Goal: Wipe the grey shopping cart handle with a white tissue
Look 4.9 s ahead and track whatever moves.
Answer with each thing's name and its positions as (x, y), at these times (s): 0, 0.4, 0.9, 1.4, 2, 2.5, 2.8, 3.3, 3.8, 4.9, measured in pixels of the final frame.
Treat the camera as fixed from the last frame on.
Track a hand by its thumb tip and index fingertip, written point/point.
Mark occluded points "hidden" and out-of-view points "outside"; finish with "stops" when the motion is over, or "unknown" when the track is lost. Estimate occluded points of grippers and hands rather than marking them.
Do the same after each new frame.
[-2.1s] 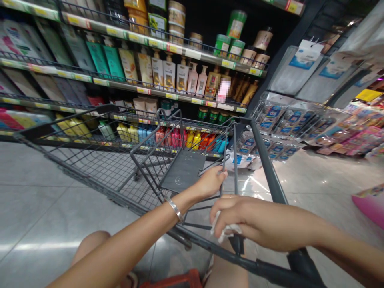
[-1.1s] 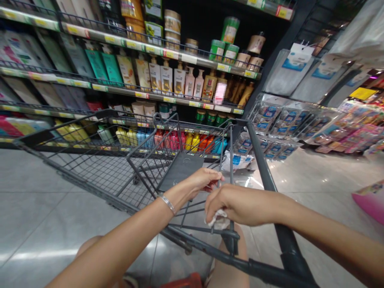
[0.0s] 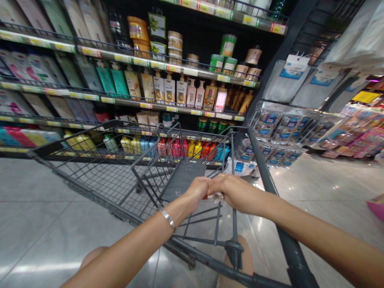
white tissue: (217, 195) (215, 168) (218, 187) (221, 155) (218, 152) (212, 169) (232, 163) (227, 149) (228, 151) (200, 262)
grey shopping cart: (166, 188) (166, 188) (165, 190) (165, 191) (168, 187) (168, 187) (169, 185) (172, 182) (171, 184) (170, 186)
left hand: (214, 184)/(216, 186) (218, 190)/(222, 193) (218, 200)/(223, 199) (230, 195)/(227, 204) (230, 194)/(225, 201) (230, 196)/(224, 203) (229, 195)/(223, 203) (230, 196)/(222, 205) (230, 197)/(223, 204) (230, 197)/(225, 203)
right hand: (222, 194)/(205, 201) (218, 168)/(210, 168) (222, 189)/(215, 192) (222, 156)/(216, 156) (222, 151)/(218, 152) (217, 168)/(210, 168) (233, 165)/(222, 164) (230, 152)/(224, 151) (227, 153)/(224, 151) outside

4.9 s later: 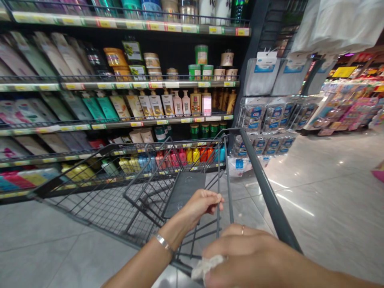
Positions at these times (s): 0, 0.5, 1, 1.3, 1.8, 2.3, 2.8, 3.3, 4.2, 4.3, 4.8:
white tissue: (205, 268) (224, 270) (231, 252) (242, 246) (229, 218) (227, 184) (232, 220) (231, 203) (235, 230) (233, 215) (224, 169)
grey shopping cart: (168, 200) (167, 199) (168, 201) (169, 202) (175, 199) (175, 201) (176, 202) (176, 202) (177, 203) (177, 203) (175, 200)
left hand: (226, 197)/(225, 205) (227, 193)/(225, 200) (218, 192)/(218, 198) (194, 218)/(196, 231) (222, 219)/(228, 223) unknown
right hand: outside outside (232, 269)/(228, 269) (249, 268)/(244, 267) (239, 218)/(225, 227) (236, 188)/(231, 194) (242, 221)/(228, 230) (239, 203)/(226, 210) (245, 226)/(230, 235) (244, 214)/(229, 223) (232, 170)/(225, 174)

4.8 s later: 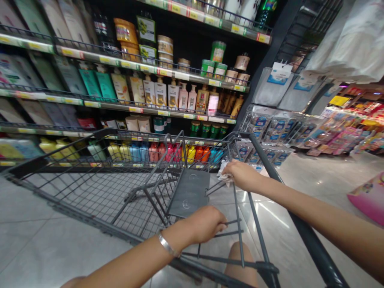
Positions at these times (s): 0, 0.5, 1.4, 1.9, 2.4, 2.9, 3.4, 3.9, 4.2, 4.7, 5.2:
white tissue: (224, 174) (227, 183) (228, 184) (226, 171) (230, 164) (232, 163) (223, 168) (215, 172) (222, 166) (231, 158) (216, 171)
grey shopping cart: (169, 198) (168, 202) (168, 198) (171, 189) (178, 189) (187, 192) (197, 184) (197, 176) (196, 177) stops
left hand: (224, 228)/(221, 237) (223, 230)/(222, 236) (222, 224)/(219, 231) (226, 199)/(222, 207) (238, 194)/(236, 201) (222, 190)/(225, 194) (211, 171)/(218, 161) (213, 173)/(218, 178) stops
right hand: (233, 176)/(224, 179) (241, 192)/(228, 192) (239, 184)/(226, 191) (233, 168)/(226, 174) (239, 164)/(232, 170) (241, 169)/(232, 169) unknown

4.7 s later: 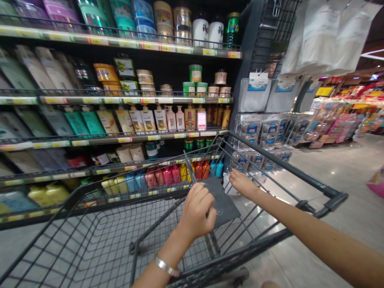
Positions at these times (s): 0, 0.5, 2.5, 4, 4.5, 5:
white tissue: (230, 174) (217, 192) hidden hidden hidden (207, 193)
grey shopping cart: (184, 220) (184, 216) (184, 226) (182, 243) (186, 239) (186, 234)
left hand: (209, 205)/(213, 212) (210, 206)/(213, 214) (213, 213)/(216, 223) (213, 220)/(215, 230) (212, 219)/(215, 234) (211, 222)/(214, 237)
right hand: (233, 181)/(230, 181) (222, 193)/(213, 188) (210, 195)/(207, 196) unknown

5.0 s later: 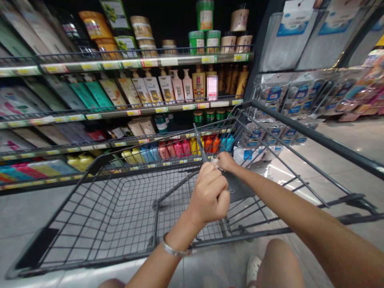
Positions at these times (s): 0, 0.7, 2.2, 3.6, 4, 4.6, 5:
white tissue: (216, 163) (216, 191) (212, 169) hidden hidden (213, 184) (216, 199)
grey shopping cart: (197, 194) (199, 199) (197, 196) (188, 206) (185, 207) (185, 210) (185, 211)
left hand: (222, 185)/(225, 199) (201, 152)/(204, 140) (207, 156)/(213, 145) (210, 150)/(212, 147) (212, 148)/(212, 148) (211, 149)/(212, 144) (211, 150)/(213, 142)
right hand: (218, 164)/(215, 165) (221, 192)/(216, 192) (208, 171)/(205, 167) unknown

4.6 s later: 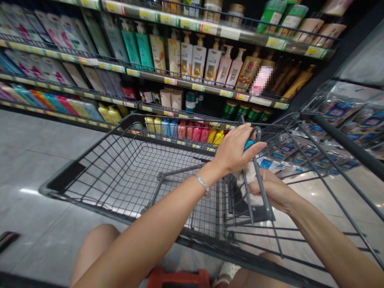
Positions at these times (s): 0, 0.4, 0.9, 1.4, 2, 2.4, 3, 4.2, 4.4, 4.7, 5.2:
white tissue: (246, 179) (239, 194) (243, 184) (246, 167) (237, 189) (240, 186) (285, 153) (243, 152) (242, 138) (250, 135) (234, 130)
grey shopping cart: (211, 192) (210, 193) (212, 194) (211, 196) (212, 196) (211, 198) (212, 199) (214, 202) stops
left hand: (268, 144)/(260, 139) (269, 144)/(262, 137) (230, 152)/(235, 156) (233, 165)/(235, 168) (237, 164)/(232, 170) (238, 164)/(232, 170) (232, 165)/(232, 170) unknown
right hand: (249, 189)/(251, 182) (239, 196)/(241, 195) (243, 187)/(239, 178) (248, 171)/(247, 161) (236, 192)/(240, 193) (243, 201)/(244, 196) (276, 166)/(274, 156) (249, 159)/(232, 155) (250, 139)/(235, 138) (245, 125)/(239, 134) (234, 130)/(229, 134)

